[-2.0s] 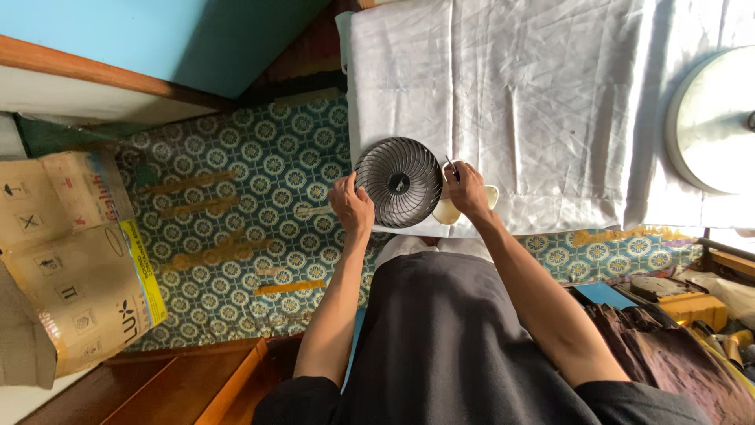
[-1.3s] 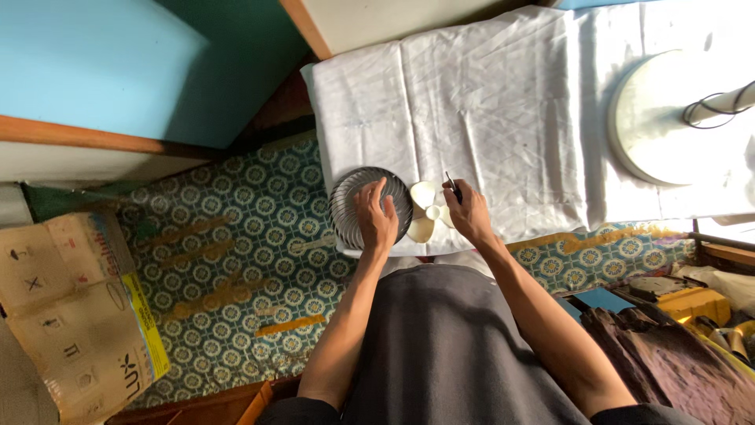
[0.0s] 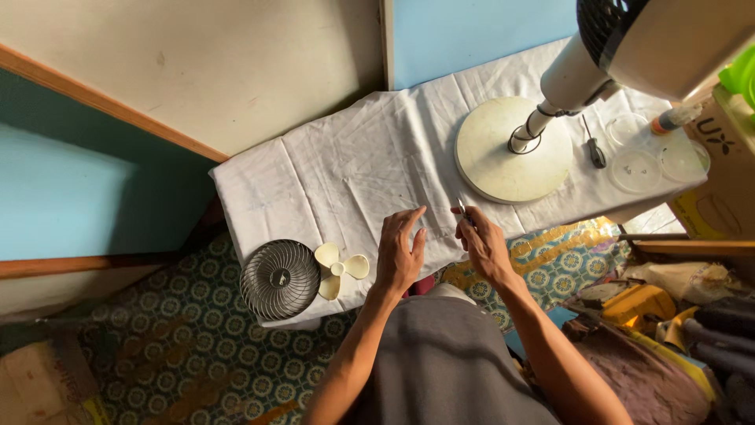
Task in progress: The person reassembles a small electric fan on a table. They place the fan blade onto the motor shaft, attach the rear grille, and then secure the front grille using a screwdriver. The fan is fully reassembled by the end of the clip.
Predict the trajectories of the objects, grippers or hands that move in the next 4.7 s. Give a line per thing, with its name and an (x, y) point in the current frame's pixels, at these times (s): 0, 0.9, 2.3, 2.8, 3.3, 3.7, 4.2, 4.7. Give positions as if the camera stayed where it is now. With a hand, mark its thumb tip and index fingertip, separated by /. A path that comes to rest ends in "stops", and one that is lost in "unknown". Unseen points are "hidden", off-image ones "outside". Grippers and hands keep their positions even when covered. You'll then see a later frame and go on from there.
white and black table fan: (631, 53) (631, 53) (631, 53) (631, 53) (631, 53) outside outside outside
blue-handled screwdriver: (467, 217) (493, 217) (713, 112) outside outside outside outside hidden
left hand: (424, 228)/(422, 205) (462, 220)/(466, 195) (699, 112)/(703, 76) outside/(750, 9) outside outside outside outside
right hand: (466, 217)/(454, 211) (491, 220)/(482, 206) (712, 125)/(693, 114) outside outside outside outside outside

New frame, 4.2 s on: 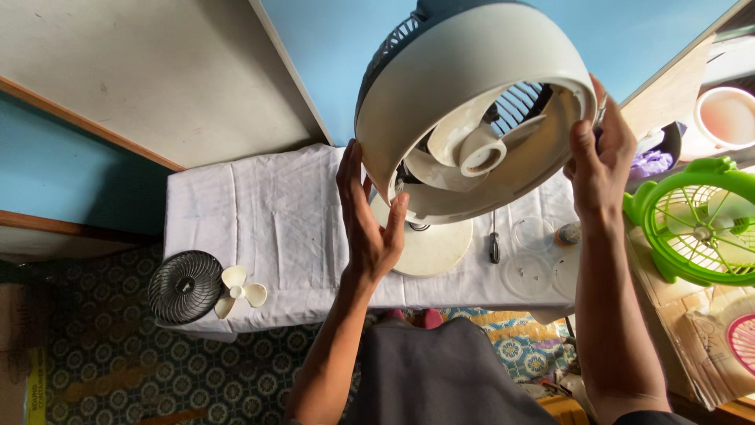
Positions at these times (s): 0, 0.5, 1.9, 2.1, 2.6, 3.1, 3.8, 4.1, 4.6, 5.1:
white and black table fan: (470, 120) (473, 122) (465, 113) (467, 113) (458, 115) (451, 120) (450, 120) (444, 122) (448, 121) (451, 122)
blue-handled screwdriver: (598, 124) hidden (614, 140) (635, 135) (614, 154) (605, 160) (596, 185) (580, 191) (600, 177) (603, 104)
left hand: (403, 193)/(356, 148) (401, 184)/(352, 140) (403, 144)/(378, 95) (402, 145)/(378, 92) (385, 135)/(377, 72) (378, 122)/(378, 62) (522, 190)/(487, 145) (518, 181)/(502, 160) (463, 175)/(461, 145) (406, 153)/(416, 135)
right hand: (582, 125)/(585, 80) (570, 130)/(571, 98) (579, 140)/(604, 101) (619, 131)/(633, 79) (581, 150)/(602, 106) (560, 156)/(594, 112) (532, 183)/(591, 134) (520, 189)/(577, 144) (576, 153)/(584, 139) (583, 95)/(583, 61)

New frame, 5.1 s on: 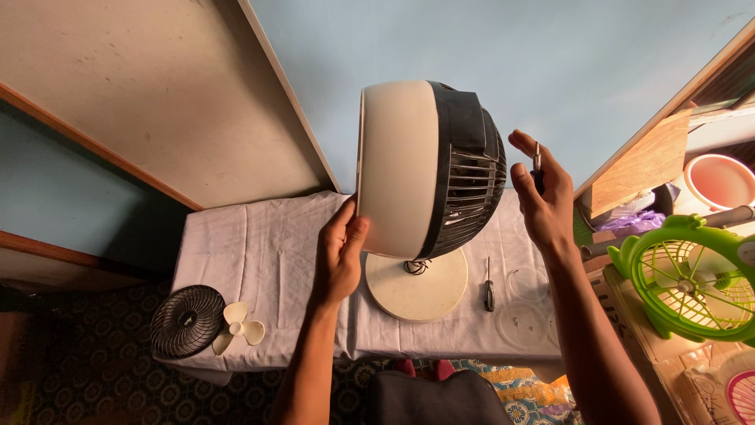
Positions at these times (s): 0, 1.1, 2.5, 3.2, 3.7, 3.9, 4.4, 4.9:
white and black table fan: (427, 177) (419, 164) (409, 156) (408, 151) (408, 144) (408, 142) (402, 139) (398, 138)
blue-handled screwdriver: (537, 172) (516, 185) (502, 202) (500, 173) (497, 174) (495, 174) (491, 159) (476, 145)
left hand: (369, 212)/(380, 195) (400, 209)/(338, 145) (432, 161)/(364, 108) (426, 149)/(365, 73) (415, 127)/(365, 58) (411, 123)/(364, 58) (405, 122)/(356, 56) (402, 120)/(351, 55)
right hand: (515, 166)/(521, 135) (481, 179)/(506, 140) (469, 192)/(490, 159) (477, 166)/(493, 132) (469, 162)/(491, 131) (467, 164)/(489, 134) (486, 165)/(493, 145) (472, 147)/(470, 120)

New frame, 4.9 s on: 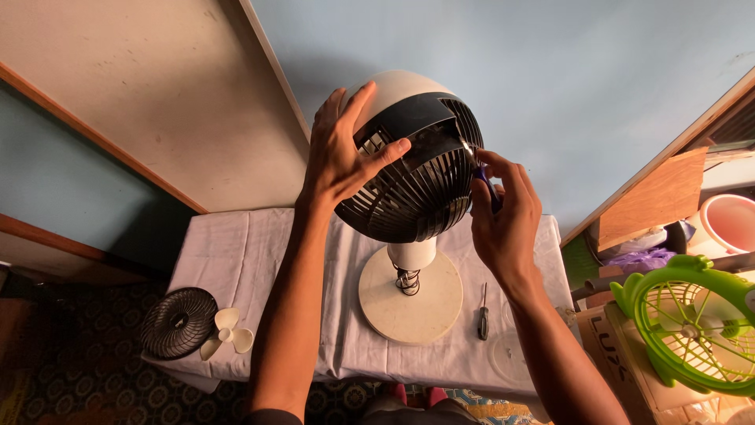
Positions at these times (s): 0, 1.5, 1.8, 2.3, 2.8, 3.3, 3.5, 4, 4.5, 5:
white and black table fan: (407, 168) (400, 163) (399, 165) (397, 165) (396, 169) (396, 171) (387, 170) (381, 161) stops
blue-handled screwdriver: (484, 179) (448, 137) (437, 128) (432, 122) (432, 131) (434, 141) (434, 148) (436, 145) stops
left hand: (411, 150)/(367, 86) (397, 135)/(362, 85) (397, 134)/(362, 86) (398, 133)/(362, 84) (404, 141)/(364, 86) (407, 153)/(365, 90) stops
right hand: (480, 181)/(479, 155) (454, 144)/(460, 128) (444, 137)/(451, 121) (436, 132)/(442, 115) (430, 139)/(440, 121) (429, 149)/(439, 133) (428, 155)/(444, 135) (432, 153)/(444, 137) (442, 146)/(443, 134) (443, 153)/(449, 138)

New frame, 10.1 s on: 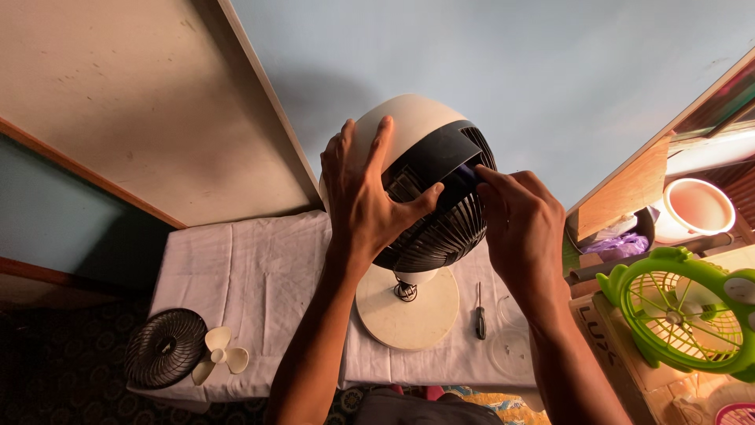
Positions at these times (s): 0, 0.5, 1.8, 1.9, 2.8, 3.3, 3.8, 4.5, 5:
left hand: (441, 188)/(381, 120) (441, 188)/(379, 120) (442, 188)/(379, 121) (442, 190)/(379, 123) (442, 189)/(380, 122) (439, 187)/(382, 128) (436, 179)/(389, 131) (434, 182)/(393, 139) (433, 183)/(392, 138)
right hand: (483, 183)/(481, 164) (473, 191)/(481, 174) (470, 188)/(475, 171) (478, 184)/(474, 171) (473, 189)/(474, 167) (480, 183)/(475, 166) (471, 187)/(482, 159) (471, 186)/(473, 168) (463, 193)/(472, 165)

